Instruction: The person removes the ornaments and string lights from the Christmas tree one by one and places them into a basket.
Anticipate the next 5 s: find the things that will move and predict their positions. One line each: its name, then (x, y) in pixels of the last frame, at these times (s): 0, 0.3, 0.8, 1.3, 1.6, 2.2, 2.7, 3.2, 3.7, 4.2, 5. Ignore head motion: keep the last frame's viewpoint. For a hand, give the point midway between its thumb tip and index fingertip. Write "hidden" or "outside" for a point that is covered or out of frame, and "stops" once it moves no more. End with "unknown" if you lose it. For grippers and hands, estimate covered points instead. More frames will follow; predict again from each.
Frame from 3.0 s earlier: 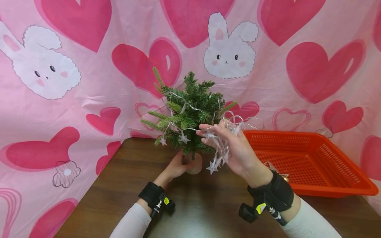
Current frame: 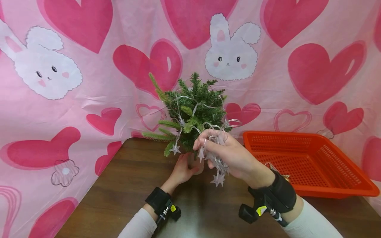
star string lights: (217, 148) (217, 144) (219, 141) (219, 148) (219, 151) (225, 152) (224, 154) (220, 157) (217, 160) (217, 164) (222, 161)
right hand: (198, 146) (203, 136) (203, 132) (203, 145) (205, 153) (208, 145) (218, 144) (210, 150) (203, 155) (202, 157) (214, 148)

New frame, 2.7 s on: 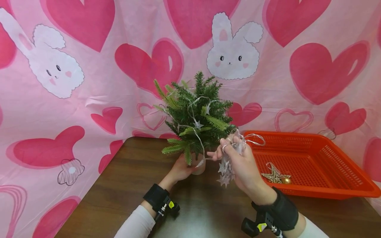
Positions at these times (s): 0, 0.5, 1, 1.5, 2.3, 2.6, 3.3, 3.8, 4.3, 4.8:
star string lights: (228, 155) (224, 159) (220, 161) (220, 165) (226, 162) (230, 157) (232, 153) (234, 149) (235, 146) (234, 150)
right hand: (222, 146) (213, 151) (206, 156) (205, 158) (218, 150) (220, 143) (220, 133) (224, 129) (227, 126) (216, 131)

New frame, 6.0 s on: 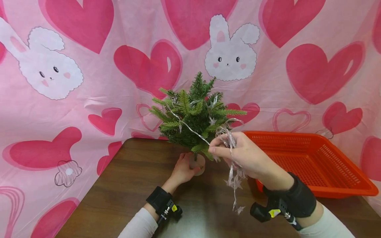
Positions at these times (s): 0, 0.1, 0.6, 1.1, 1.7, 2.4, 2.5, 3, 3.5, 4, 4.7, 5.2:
star string lights: (232, 154) (232, 152) (232, 149) (235, 144) (237, 137) (238, 136) (238, 136) (236, 134) (233, 138) (237, 134) (231, 145) (233, 143)
right hand: (210, 151) (212, 149) (214, 143) (220, 136) (230, 125) (231, 121) (231, 120) (226, 122) (224, 133) (222, 122) (213, 140) (213, 140)

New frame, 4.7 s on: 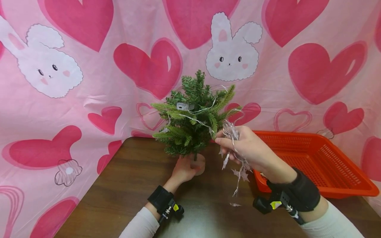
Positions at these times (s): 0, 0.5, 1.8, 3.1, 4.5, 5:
star string lights: (233, 145) (235, 144) (241, 138) (242, 132) (237, 139) (236, 142)
right hand: (215, 140) (215, 141) (229, 126) (228, 116) (218, 137) (216, 141)

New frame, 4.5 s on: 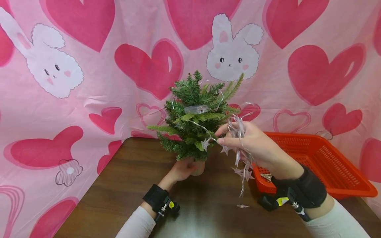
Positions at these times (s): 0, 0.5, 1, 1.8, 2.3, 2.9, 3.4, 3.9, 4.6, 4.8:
right hand: (218, 138) (217, 143) (217, 139) (226, 134) (216, 135) (218, 134) (222, 135) (216, 128) (217, 132) (219, 128)

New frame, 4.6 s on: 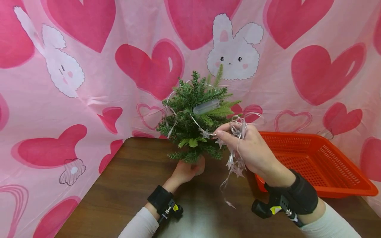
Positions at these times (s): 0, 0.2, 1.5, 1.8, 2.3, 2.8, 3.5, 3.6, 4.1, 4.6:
star string lights: (236, 141) (235, 141) (239, 142) (237, 142) (238, 140) (240, 135) (242, 134) (242, 134) (243, 135) (244, 139)
right hand: (217, 133) (219, 130) (215, 134) (215, 139) (218, 134) (219, 124) (225, 121) (228, 121) (237, 121) (222, 128)

